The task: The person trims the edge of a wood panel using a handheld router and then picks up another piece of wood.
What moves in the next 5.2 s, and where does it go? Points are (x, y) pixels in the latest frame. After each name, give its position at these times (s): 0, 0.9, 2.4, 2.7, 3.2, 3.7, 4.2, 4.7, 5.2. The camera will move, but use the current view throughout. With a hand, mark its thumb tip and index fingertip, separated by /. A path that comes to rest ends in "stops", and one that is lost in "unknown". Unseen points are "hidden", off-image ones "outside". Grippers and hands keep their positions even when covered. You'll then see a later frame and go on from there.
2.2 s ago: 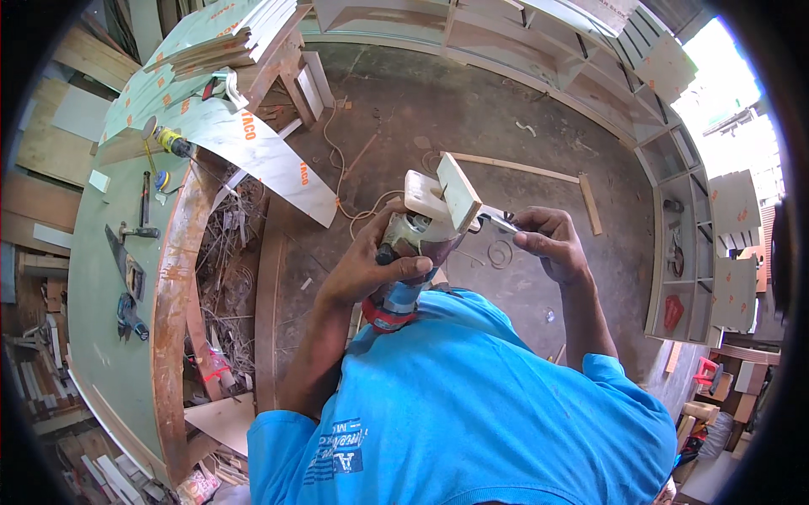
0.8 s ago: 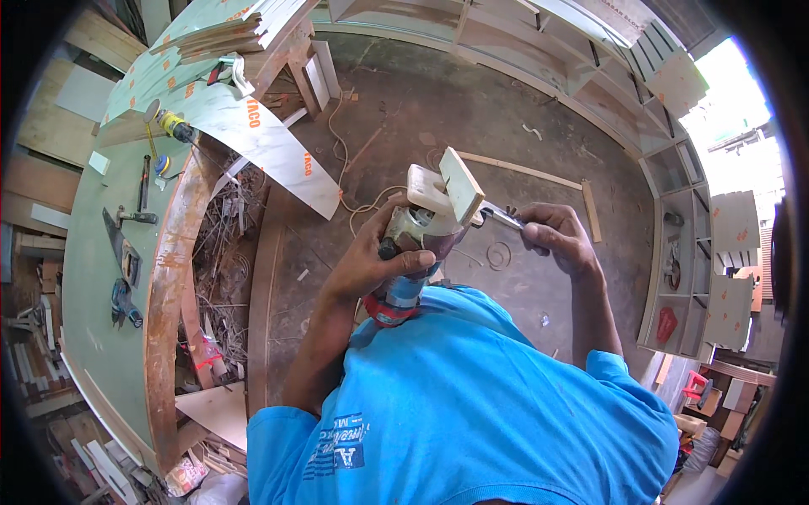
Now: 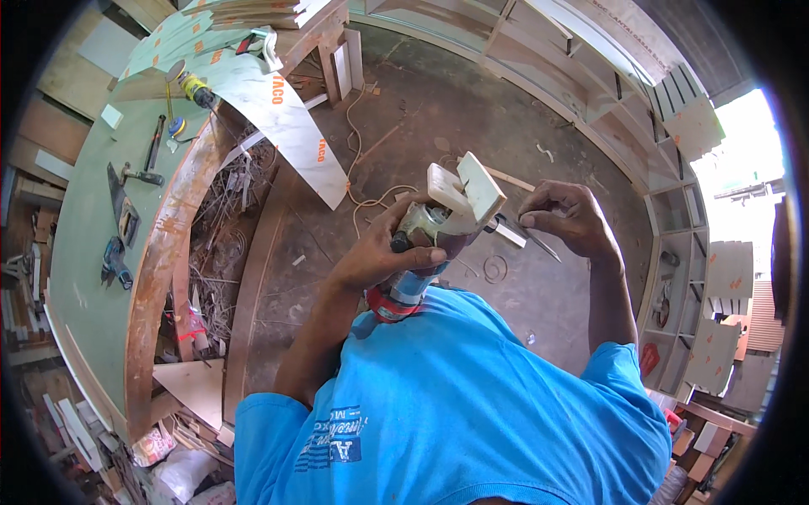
red handheld trim router with guide fence: (425, 244) (416, 244) (415, 243) (414, 243) (407, 243) (400, 237) (377, 228) (363, 233) (230, 222)
left hand: (442, 259)/(438, 200) (430, 258)/(428, 200) (429, 257)/(425, 199) (428, 258)/(424, 199) (424, 259)/(418, 198) (425, 267)/(411, 198) (411, 256)/(380, 191) (384, 251)/(336, 194) (244, 208)/(208, 200)
right hand: (525, 224)/(524, 211) (522, 224)/(525, 212) (523, 221)/(518, 203) (518, 217)/(520, 206) (514, 219)/(517, 208) (498, 208)/(509, 202) (465, 183)/(478, 179) (405, 170)/(397, 168) (294, 107)/(300, 106)

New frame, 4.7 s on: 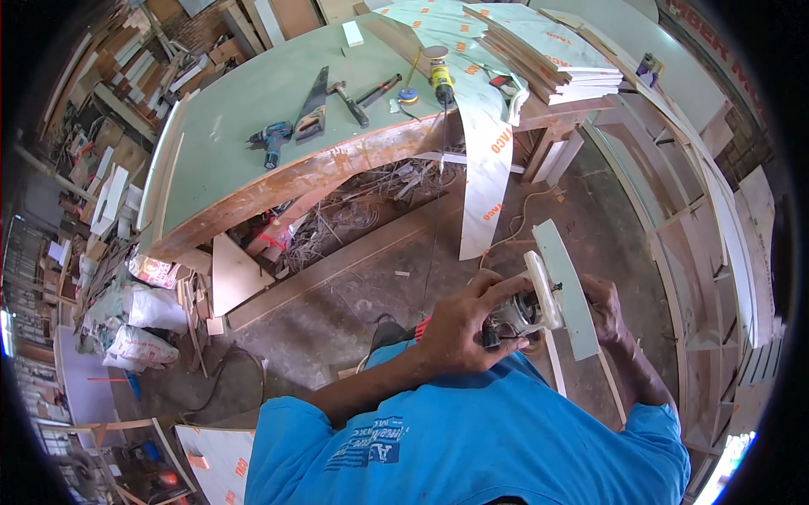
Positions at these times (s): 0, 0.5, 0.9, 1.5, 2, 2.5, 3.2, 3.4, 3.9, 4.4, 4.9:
red handheld trim router with guide fence: (512, 318) (414, 213) (344, 129) (355, 82) (366, 91) hidden hidden hidden hidden hidden hidden
left hand: (519, 344)/(528, 282) (447, 222)/(420, 187) (345, 118)/(338, 120) (348, 71)/(353, 71) (363, 72)/(369, 80) (395, 86)/(387, 85) (564, 350)/(553, 338) (567, 351)/(563, 340) (563, 395)/(564, 388) (611, 378)/(610, 375) (583, 341)/(578, 336)
right hand: (568, 299)/(563, 292) (535, 186)/(536, 187) (487, 221)/(494, 226) (476, 301)/(480, 306) (425, 357)/(430, 361) (434, 343)/(431, 351) (486, 467)/(476, 462) (430, 468)/(423, 463) (411, 423)/(407, 420) (539, 480)/(540, 478) (551, 469)/(545, 470)

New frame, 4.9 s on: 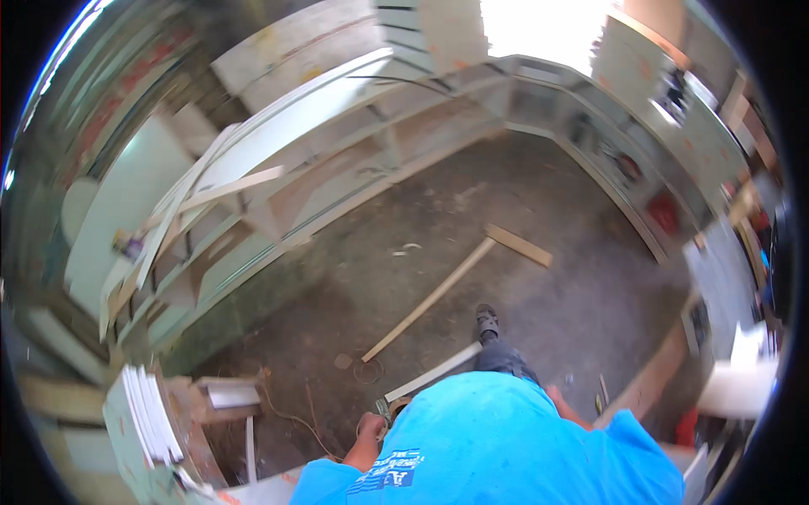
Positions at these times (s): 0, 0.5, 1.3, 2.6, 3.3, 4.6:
left hand: (381, 416)/(377, 417) (412, 310)/(412, 313) (380, 341)/(382, 344) (299, 320)/(308, 323) (294, 359)/(301, 358) (296, 347)/(306, 347)
right hand: (536, 390)/(538, 391) (539, 271)/(542, 265) (422, 216)/(426, 213) (211, 276)/(208, 274) (226, 331)/(225, 334) (227, 346)/(226, 348)

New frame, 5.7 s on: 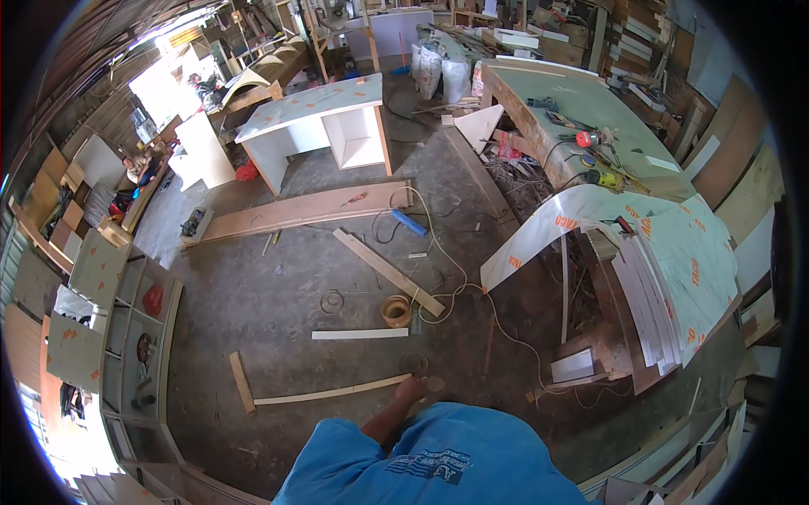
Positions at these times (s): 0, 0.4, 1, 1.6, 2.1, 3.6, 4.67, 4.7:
left hand: (427, 383)/(421, 391) (508, 377)/(494, 391) (500, 353)/(515, 384) (387, 406)/(378, 406) (442, 385)/(432, 385) (406, 396)/(407, 393) (519, 380)/(515, 385) (518, 380)/(515, 385)
right hand: (534, 437)/(535, 440) (523, 388)/(521, 388) (509, 384)/(511, 376) (533, 467)/(537, 465) (535, 445)/(534, 449) (525, 441)/(528, 443) (516, 385)/(543, 364) (516, 384)/(544, 362)

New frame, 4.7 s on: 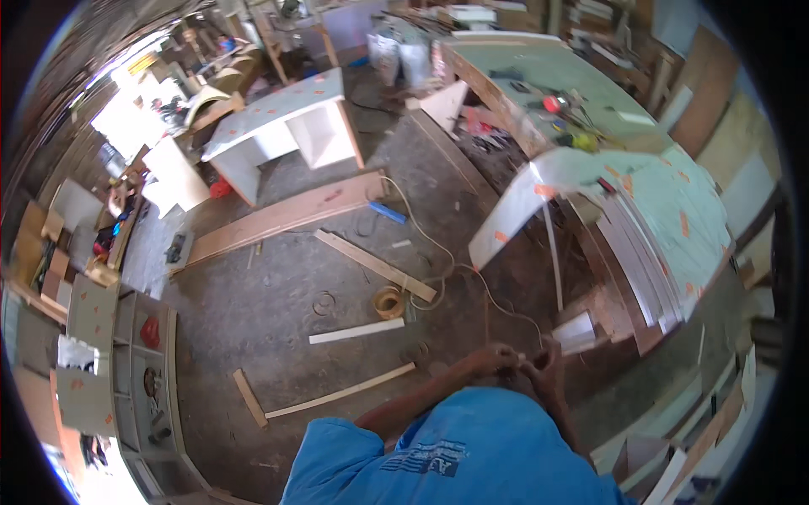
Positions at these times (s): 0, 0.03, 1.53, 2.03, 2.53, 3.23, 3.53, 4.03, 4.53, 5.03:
small cream laminated wood panel with orange TACO print: hidden hidden (748, 380) (748, 380) (748, 380) (748, 380) (748, 380) (743, 390) (743, 387) (740, 348)
left hand: (519, 359)/(517, 363) (519, 359)/(516, 364) (537, 377)/(522, 384) (563, 364)/(549, 374) (581, 370)/(569, 372) (671, 340)/(663, 338) (678, 333)/(674, 325) (658, 362)/(650, 368) (668, 353)/(663, 364) (642, 399)/(639, 401)
right hand: (518, 364)/(541, 339) (517, 363)/(542, 337) (532, 383)/(564, 360) (614, 411)/(616, 411) (667, 427)/(661, 433) (730, 404)/(728, 404) (743, 387)/(741, 387) (733, 394)/(727, 401) (738, 388)/(736, 388) (740, 349)/(739, 351)

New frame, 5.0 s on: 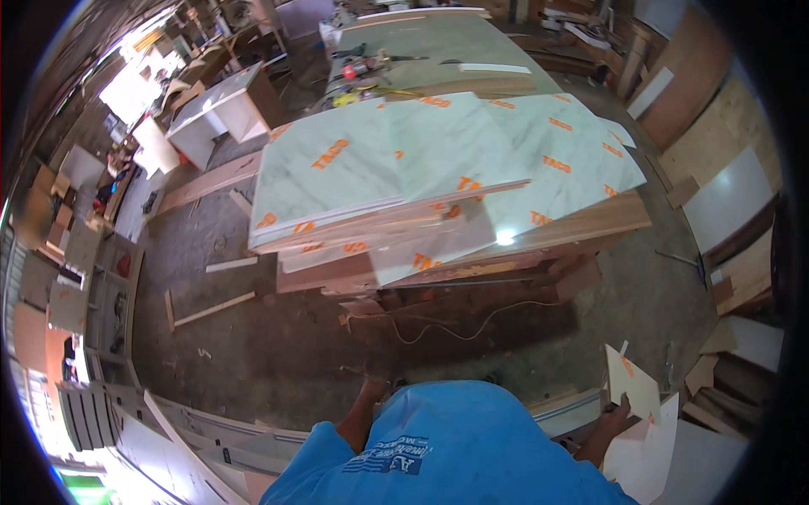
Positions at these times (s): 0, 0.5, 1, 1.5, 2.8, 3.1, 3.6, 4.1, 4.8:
small cream laminated wood panel with orange TACO print: (632, 391) (408, 342) (249, 351) (187, 289) (201, 149) (220, 112) (244, 92) (264, 68) (304, 42)
left hand: (388, 383)/(386, 383) (337, 379)/(334, 380) (246, 371)/(272, 370) (196, 310)/(204, 307) (199, 167)/(203, 168) (215, 130)/(220, 130) (236, 106)/(240, 105) (253, 79)/(257, 79) (293, 49)/(297, 49)
right hand: (626, 394)/(627, 396) (433, 334)/(433, 337) (273, 337)/(279, 343) (194, 242)/(195, 258) (210, 160)/(216, 162) (230, 126)/(235, 128) (279, 97)/(284, 102) (339, 75)/(353, 75) (342, 61)/(356, 67)

